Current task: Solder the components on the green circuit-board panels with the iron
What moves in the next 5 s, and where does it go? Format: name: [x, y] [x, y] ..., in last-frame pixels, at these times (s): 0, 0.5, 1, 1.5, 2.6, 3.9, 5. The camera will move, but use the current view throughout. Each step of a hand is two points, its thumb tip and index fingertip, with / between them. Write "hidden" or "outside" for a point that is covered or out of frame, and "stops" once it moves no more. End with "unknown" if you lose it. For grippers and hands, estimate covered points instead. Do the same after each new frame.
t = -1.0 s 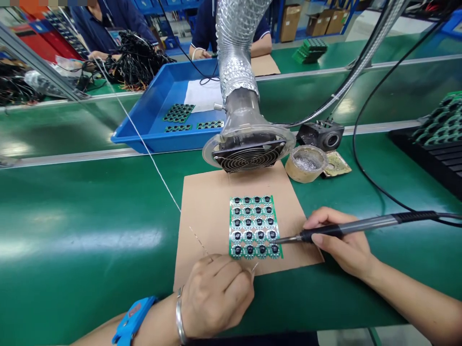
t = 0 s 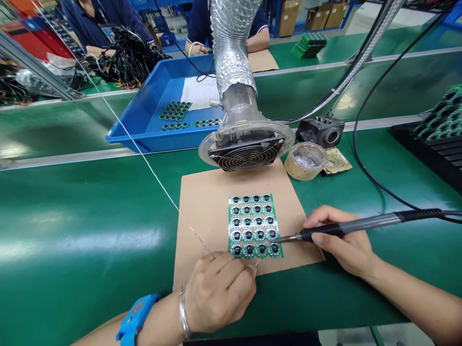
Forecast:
grey and black soldering iron: [357, 225] [359, 224] [361, 224] [374, 226] [320, 258] [322, 256] [336, 257]
thin silver solder wire: [150, 167] [153, 165] [154, 165] [141, 168] [119, 191] [123, 186] [118, 186]
left hand: [253, 271]/[249, 280] [255, 268]/[248, 280] [258, 267]/[251, 278] [247, 273]/[244, 284] [218, 291]/[209, 308] [224, 285]/[219, 295] [231, 295]/[230, 299]
right hand: [312, 231]/[309, 229] [313, 231]/[310, 230] [315, 230]/[312, 229] [331, 230]/[324, 225] [277, 257]/[272, 255] [280, 255]/[275, 254] [292, 256]/[289, 255]

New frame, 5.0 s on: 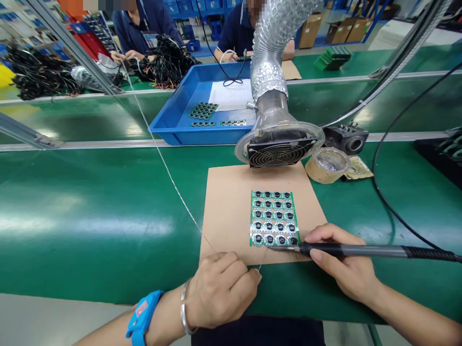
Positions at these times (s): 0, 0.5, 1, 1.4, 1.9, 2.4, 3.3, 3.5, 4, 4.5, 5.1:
grey and black soldering iron: [359, 250] [360, 250] [361, 250] [363, 250] [382, 249] [375, 250] [374, 250] [379, 249] [384, 249] [403, 253] [396, 253]
thin silver solder wire: [166, 167] [173, 167] [175, 166] [177, 164] [193, 158] [180, 159] [187, 160] [187, 159] [189, 157] [187, 152] [190, 156]
left hand: [254, 276]/[254, 278] [256, 273]/[257, 275] [258, 272]/[260, 273] [259, 268]/[262, 270] [281, 278]/[281, 279] [271, 271]/[269, 275] [273, 267]/[271, 269] [275, 265]/[275, 268] [276, 267]/[276, 265] [281, 279]/[286, 279] [281, 268]/[286, 269]
right hand: [313, 247]/[311, 245] [315, 247]/[313, 244] [317, 247]/[316, 245] [318, 246]/[316, 244] [333, 244]/[330, 243] [326, 247]/[323, 245] [327, 247]/[325, 246] [332, 246]/[330, 244] [335, 245]/[333, 243] [353, 247]/[349, 244] [342, 249]/[339, 247]

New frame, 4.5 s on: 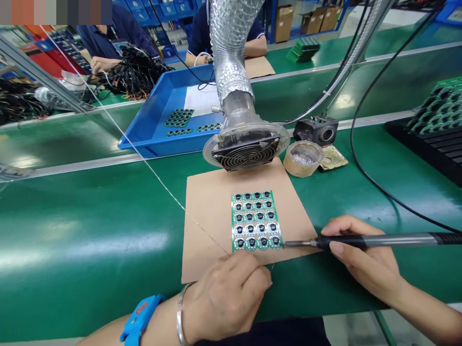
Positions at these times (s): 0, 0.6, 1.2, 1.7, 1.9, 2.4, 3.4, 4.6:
thin silver solder wire: [149, 166] [155, 169] [162, 168] [166, 168] [164, 168] [170, 167] [157, 165] [166, 161]
left hand: [261, 283]/[267, 283] [263, 271]/[267, 272] [265, 267]/[267, 267] [267, 265]/[271, 264] [268, 265]/[272, 264] [269, 263]/[275, 261] [248, 239]/[253, 234] [267, 262]/[274, 262]
right hand: [329, 240]/[326, 237] [320, 243]/[317, 242] [320, 244]/[317, 241] [321, 242]/[317, 241] [325, 242]/[321, 239] stops

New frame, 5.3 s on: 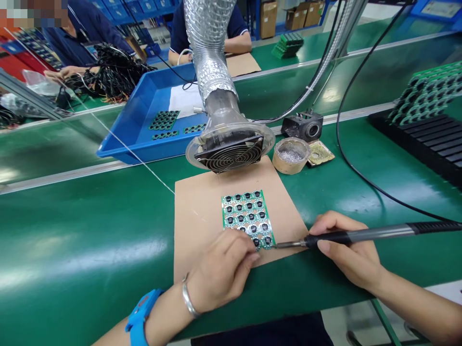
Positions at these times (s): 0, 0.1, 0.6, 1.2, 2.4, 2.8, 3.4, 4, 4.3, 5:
grey and black soldering iron: [363, 235] [370, 233] [377, 229] [363, 238] [303, 242] [302, 247] [309, 244] [285, 255] [340, 209] [323, 209]
thin silver solder wire: [148, 168] [152, 168] [134, 139] [138, 132] [143, 148] [141, 138] [131, 147] [115, 165] [102, 156] [121, 164]
green circuit-board panel: [247, 220] [247, 221] [250, 224] [243, 223] [233, 216] [232, 219] [255, 225] stops
brown cardboard sheet: [234, 221] [234, 222] [233, 234] [232, 257] [248, 244] [251, 244] stops
left hand: [250, 257]/[256, 253] [241, 252]/[250, 242] [246, 224]/[236, 195] [236, 225]/[228, 199] [218, 249]/[225, 183] [220, 248]/[224, 179] [244, 251]/[229, 193] [245, 252]/[252, 255] [216, 238]/[222, 241] [208, 231]/[208, 235]
right hand: [318, 239]/[316, 236] [323, 236]/[320, 232] [328, 213]/[326, 205] [327, 219]/[321, 201] [283, 240]/[280, 221] [282, 239]/[277, 225] [290, 236]/[284, 218] [272, 255]/[258, 254] [309, 207]/[305, 200] [300, 207]/[293, 196]

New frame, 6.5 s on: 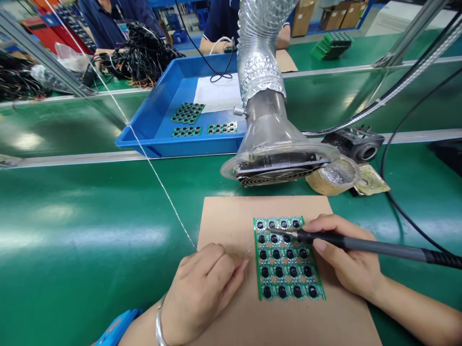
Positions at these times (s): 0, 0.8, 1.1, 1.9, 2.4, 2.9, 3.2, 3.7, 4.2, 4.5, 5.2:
grey and black soldering iron: [361, 244] [362, 245] [362, 245] [386, 237] [379, 239] [379, 240] [380, 240] [405, 235] [397, 239] [399, 241] [417, 240]
thin silver solder wire: [154, 170] [158, 170] [158, 169] [169, 161] [178, 162] [172, 163] [176, 163] [200, 156] [188, 157] stops
left hand: [240, 262]/[236, 270] [243, 262]/[237, 270] [244, 258]/[237, 267] [265, 252]/[259, 266] [265, 252]/[259, 263] [265, 253]/[259, 263] [266, 252]/[259, 262] [284, 250]/[276, 259] [283, 245]/[275, 254] stops
right hand: [317, 238]/[308, 233] [315, 237]/[307, 231] [315, 237]/[307, 232] [333, 229]/[326, 224] [327, 231]/[320, 224] [329, 234]/[323, 229] [327, 234]/[321, 228] [352, 228]/[343, 221] [342, 230]/[336, 225] [344, 232]/[339, 226] [359, 231]/[354, 221]

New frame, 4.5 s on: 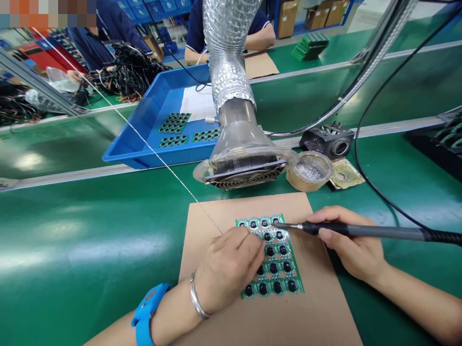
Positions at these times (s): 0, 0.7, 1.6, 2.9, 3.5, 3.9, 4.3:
grey and black soldering iron: [363, 231] [377, 228] [376, 221] [375, 222] [352, 237] [335, 242] [332, 242]
thin silver solder wire: [167, 168] [167, 169] [180, 164] [181, 166] [143, 179] [138, 189] [145, 187]
left hand: [261, 243]/[255, 252] [259, 242]/[255, 249] [276, 235]/[269, 242] [277, 234]/[270, 238] [223, 274]/[225, 280] [228, 263]/[228, 267] [233, 261]/[231, 263]
right hand: [318, 226]/[311, 221] [330, 224]/[325, 215] [330, 220]/[323, 215] [330, 221]/[323, 217] [307, 236]/[300, 231] [297, 239]/[291, 234] [294, 239]/[287, 236]

